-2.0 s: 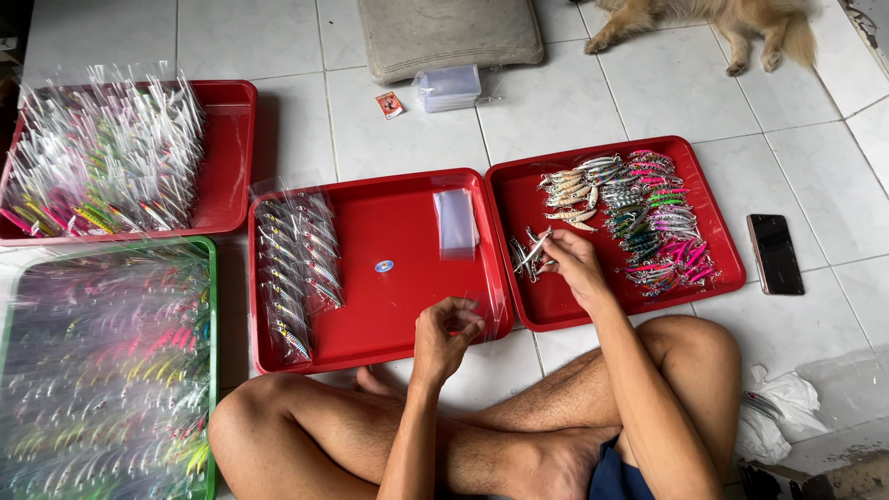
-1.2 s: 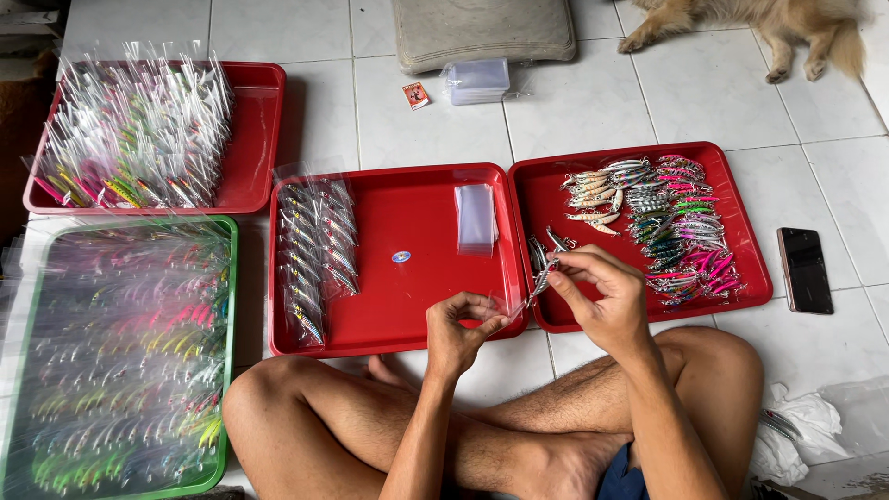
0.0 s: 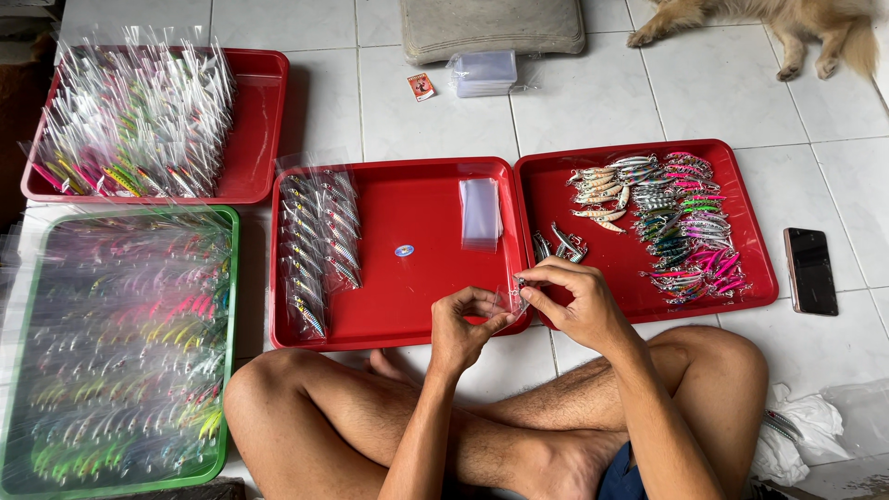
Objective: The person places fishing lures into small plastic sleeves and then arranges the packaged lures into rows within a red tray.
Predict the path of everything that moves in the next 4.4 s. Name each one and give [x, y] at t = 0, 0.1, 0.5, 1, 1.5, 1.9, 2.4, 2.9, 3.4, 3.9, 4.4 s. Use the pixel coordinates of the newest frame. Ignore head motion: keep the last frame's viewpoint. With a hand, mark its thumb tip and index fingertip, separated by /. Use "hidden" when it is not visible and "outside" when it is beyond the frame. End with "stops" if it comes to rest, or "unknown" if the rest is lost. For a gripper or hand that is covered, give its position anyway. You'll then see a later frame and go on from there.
silver striped fishing lure: [515, 296] [515, 296] [519, 297] [519, 296] [514, 298] [514, 303] [510, 330] [503, 330] [503, 314] [501, 309] [491, 295]
clear plastic sleeve: [508, 306] [509, 306] [511, 307] [512, 310] [511, 311] [511, 314] [506, 322] [501, 320] [496, 303] [496, 301] [486, 291]
left hand: [513, 319]/[502, 302] [513, 319]/[502, 302] [513, 320]/[504, 303] [510, 309]/[510, 302] [519, 320]/[506, 298] [522, 322]/[510, 299] [527, 327]/[514, 303] [517, 320]/[499, 298] [499, 297]/[489, 290] [496, 286]/[493, 279] [504, 301]/[493, 277]
right hand: [522, 288]/[514, 278] [520, 292]/[513, 282] [525, 288]/[517, 278] [519, 289]/[512, 271] [514, 288]/[506, 275] [511, 295]/[508, 284] [495, 309]/[502, 311] [505, 304]/[493, 287] [502, 295]/[501, 282] [499, 297]/[498, 286] [495, 314]/[495, 284]

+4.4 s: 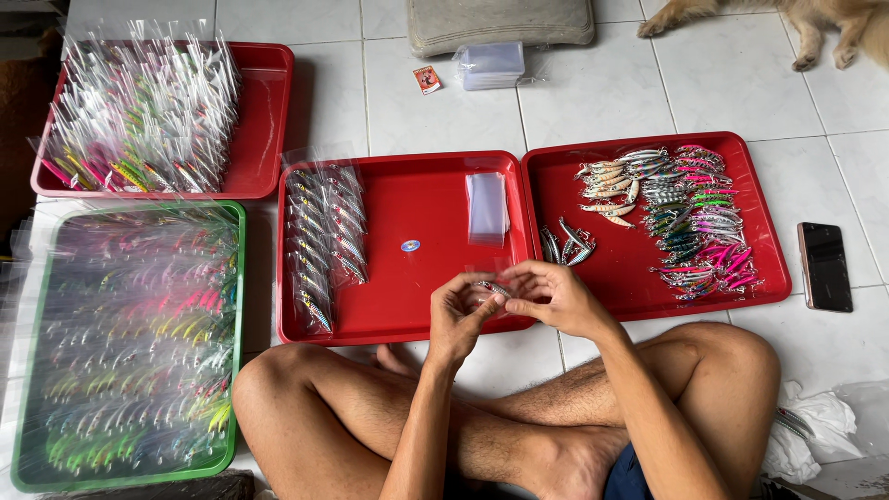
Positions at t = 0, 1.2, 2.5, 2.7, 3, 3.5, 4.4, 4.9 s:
silver striped fishing lure: [496, 290] [491, 286] [494, 281] [489, 286] [494, 306] [502, 311] [511, 313] [490, 301]
clear plastic sleeve: [490, 286] [480, 282] [481, 280] [478, 282] [485, 297] [496, 297] [508, 301] [486, 289]
left hand: [509, 296]/[498, 272] [470, 271]/[468, 270] [466, 274]/[459, 272] [470, 272]/[454, 261] [478, 276]/[472, 265] [496, 292]/[480, 264] [506, 291]/[501, 286] [480, 279]/[479, 282]
right hand: [500, 309]/[499, 279] [489, 296]/[489, 281] [482, 294]/[481, 278] [476, 308]/[475, 288] [487, 301]/[486, 300] [498, 282]/[496, 285] [500, 280]/[501, 279] [502, 276]/[500, 260]

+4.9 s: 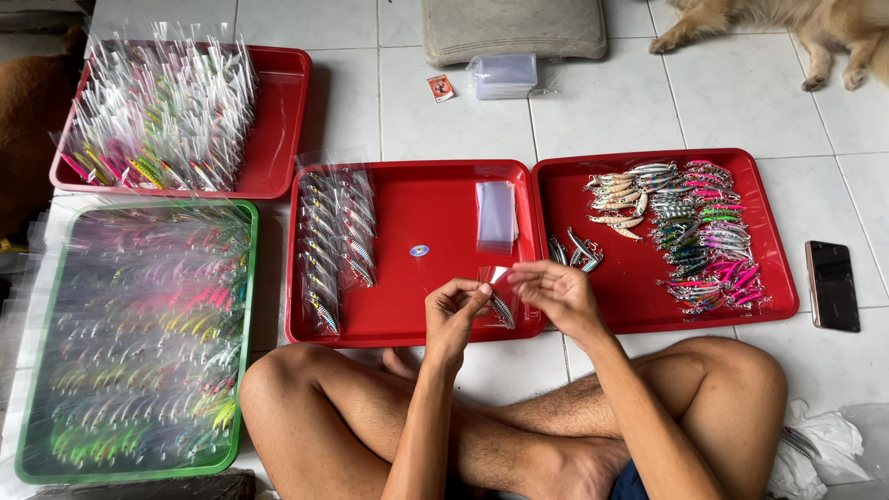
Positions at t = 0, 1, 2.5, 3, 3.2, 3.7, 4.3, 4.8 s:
silver striped fishing lure: [500, 308] [491, 304] [367, 285] stops
clear plastic sleeve: [496, 296] [489, 295] [365, 270] stops
left hand: [490, 286]/[489, 289] [475, 279]/[475, 282] [276, 302]/[286, 302] [266, 306]/[278, 303] [269, 305]/[280, 303] [272, 304]/[283, 302] [275, 303]/[286, 301] [311, 291]/[318, 292]
right hand: [513, 283]/[511, 267] [501, 281]/[502, 281] [362, 269]/[369, 264] [358, 284]/[368, 262] [355, 283]/[367, 257] [354, 290]/[369, 248] [354, 288]/[367, 245] [484, 255]/[485, 221]

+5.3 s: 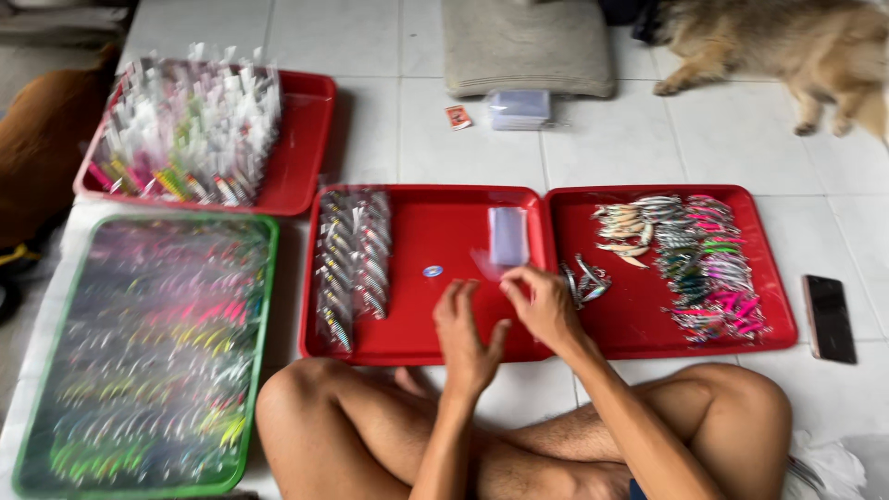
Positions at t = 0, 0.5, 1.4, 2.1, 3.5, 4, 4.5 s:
clear plastic sleeve: [493, 265] [524, 326] [541, 323] stops
dark-backed silver fishing lure: hidden [572, 282] [572, 282] [586, 283] [587, 298] stops
left hand: [506, 323]/[475, 282] [511, 325]/[512, 318] [521, 332]/[514, 321] [523, 333]/[516, 321] stops
right hand: [504, 284]/[501, 282] [591, 306]/[587, 294] [593, 284]/[596, 275] [590, 296]/[600, 281] [596, 289]/[600, 283] [608, 281]/[614, 273] [604, 287]/[598, 281]

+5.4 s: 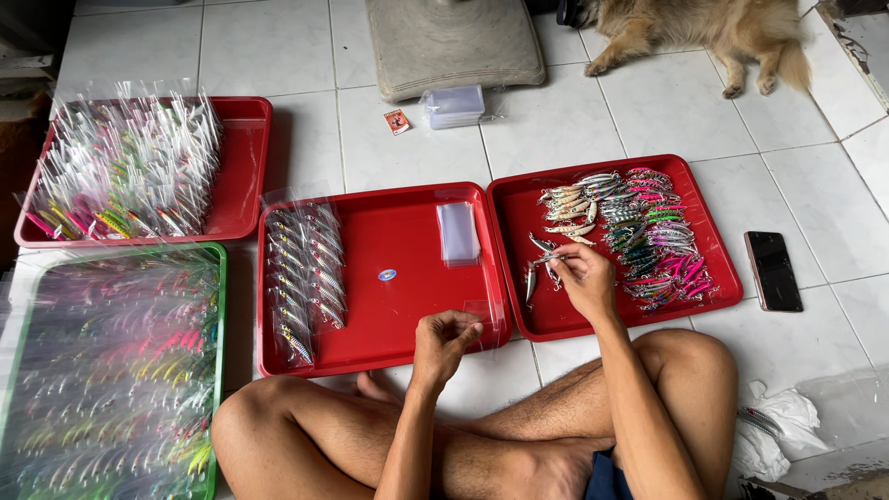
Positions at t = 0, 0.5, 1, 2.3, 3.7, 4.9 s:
silver fishing lure: [545, 258] [533, 274] [528, 267] [535, 277] [501, 301] [495, 314]
clear plastic sleeve: [478, 326] [478, 327] [476, 320] [465, 308] [481, 318] [489, 324]
left hand: [481, 328]/[479, 322] [479, 329]/[478, 321] [486, 329]/[479, 318] [463, 314]/[455, 309] [487, 331]/[474, 319] [500, 335]/[491, 313]
right hand: [552, 263]/[553, 253] [532, 276]/[526, 270] [543, 263]/[546, 250] [546, 273]/[552, 259] [510, 289]/[510, 276] [493, 303]/[485, 287]

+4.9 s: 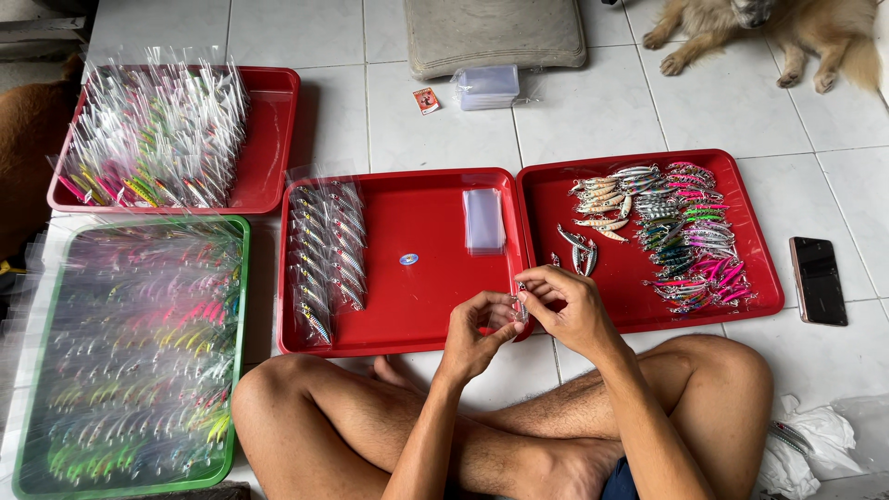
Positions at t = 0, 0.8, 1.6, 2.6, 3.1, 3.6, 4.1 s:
silver fishing lure: [521, 306] [514, 344] [504, 325] [472, 324] [423, 331] [358, 308] [356, 311]
clear plastic sleeve: [514, 315] [511, 332] [497, 311] [468, 313] [422, 321] [356, 294] [353, 297]
left hand: [524, 328]/[516, 304] [533, 333]/[522, 311] [500, 304]/[496, 299] [471, 299]/[465, 302] [419, 302]/[411, 293] [468, 324]/[456, 310] [459, 314]/[451, 305]
right hand: [521, 295]/[513, 277] [502, 311]/[511, 328] [505, 300]/[505, 283] [471, 317]/[469, 315] [428, 320]/[431, 312] [357, 304]/[359, 294] [354, 308]/[361, 285]

